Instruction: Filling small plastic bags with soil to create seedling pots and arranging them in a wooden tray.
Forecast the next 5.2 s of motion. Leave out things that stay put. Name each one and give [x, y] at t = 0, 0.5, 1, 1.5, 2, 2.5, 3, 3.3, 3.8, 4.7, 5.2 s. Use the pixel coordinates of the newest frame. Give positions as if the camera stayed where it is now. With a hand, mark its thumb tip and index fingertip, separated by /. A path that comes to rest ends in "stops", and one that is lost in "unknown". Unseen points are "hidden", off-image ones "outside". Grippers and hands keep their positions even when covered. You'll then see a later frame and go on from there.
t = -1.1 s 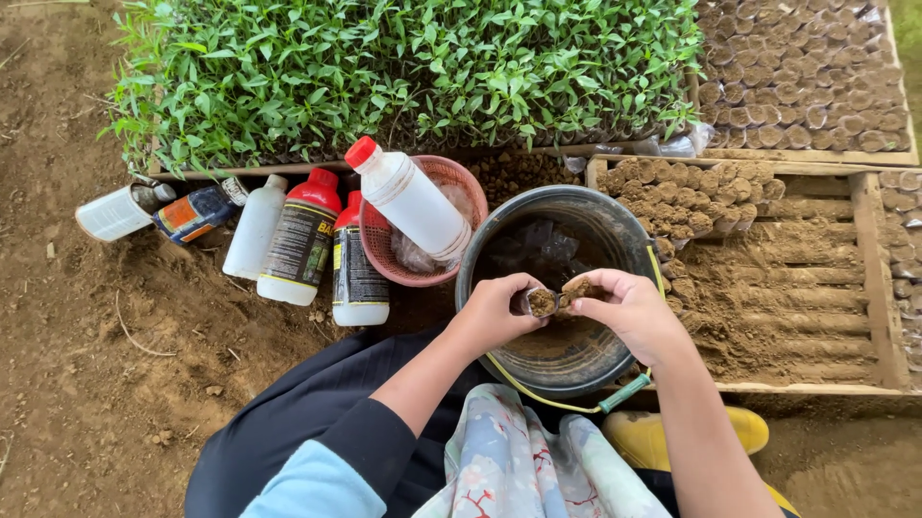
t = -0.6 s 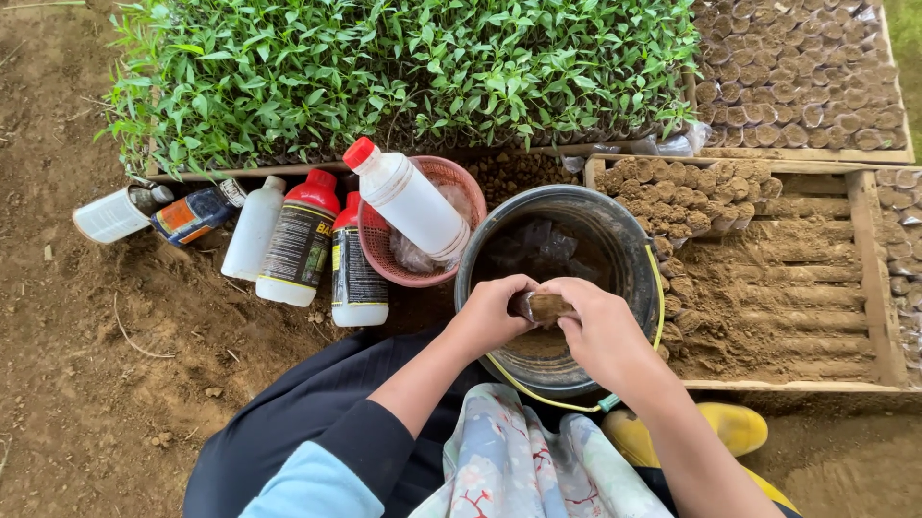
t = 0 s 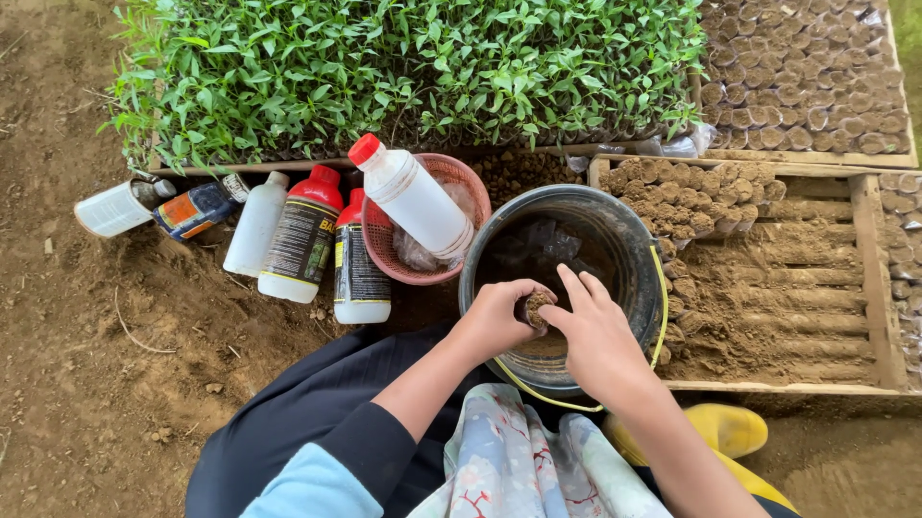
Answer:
left hand: [544, 329]/[550, 301] [546, 323]/[550, 301] [542, 323]/[547, 300] [534, 328]/[541, 298] [531, 327]/[541, 300] [532, 327]/[540, 298] [542, 315]/[543, 296] [547, 314]/[545, 295] [543, 326]/[576, 278] [532, 325]/[552, 284] [539, 330]/[549, 283]
right hand: [582, 345]/[546, 315] [583, 346]/[547, 318] [582, 324]/[574, 311] [522, 336]/[520, 326] [568, 320]/[550, 295] [563, 323]/[539, 290] [583, 340]/[539, 316] [585, 339]/[543, 315] [594, 316]/[574, 309] [569, 323]/[566, 298] [574, 332]/[548, 284]

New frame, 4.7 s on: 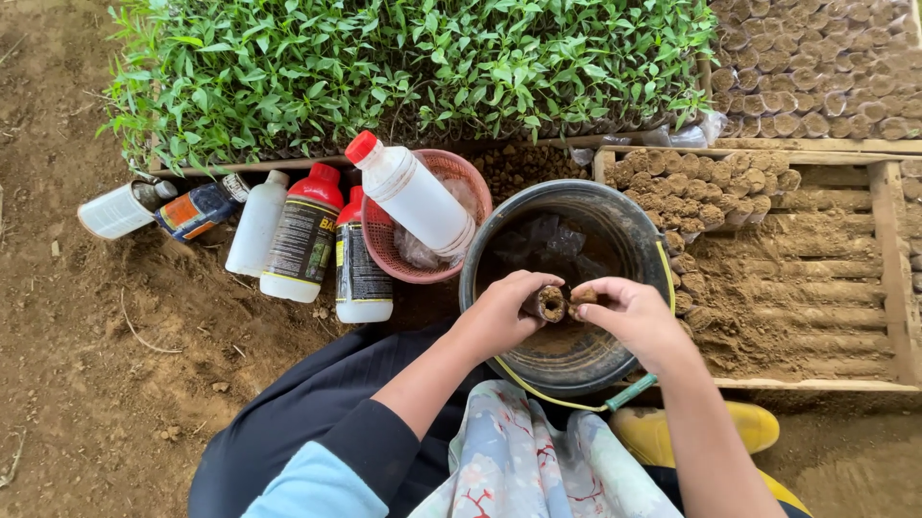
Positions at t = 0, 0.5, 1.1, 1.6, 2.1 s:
small soil-filled plastic bag: [549, 304] [550, 302] [536, 301] [562, 307] [579, 334]
left hand: [541, 320]/[560, 279] [548, 325]/[558, 277] [555, 321]/[557, 257] [569, 335]/[574, 273] [575, 352]/[595, 289]
right hand: [579, 318]/[576, 293] [584, 328]/[556, 279] [566, 341]/[545, 283] [611, 352]/[598, 265] [590, 371]/[590, 312]

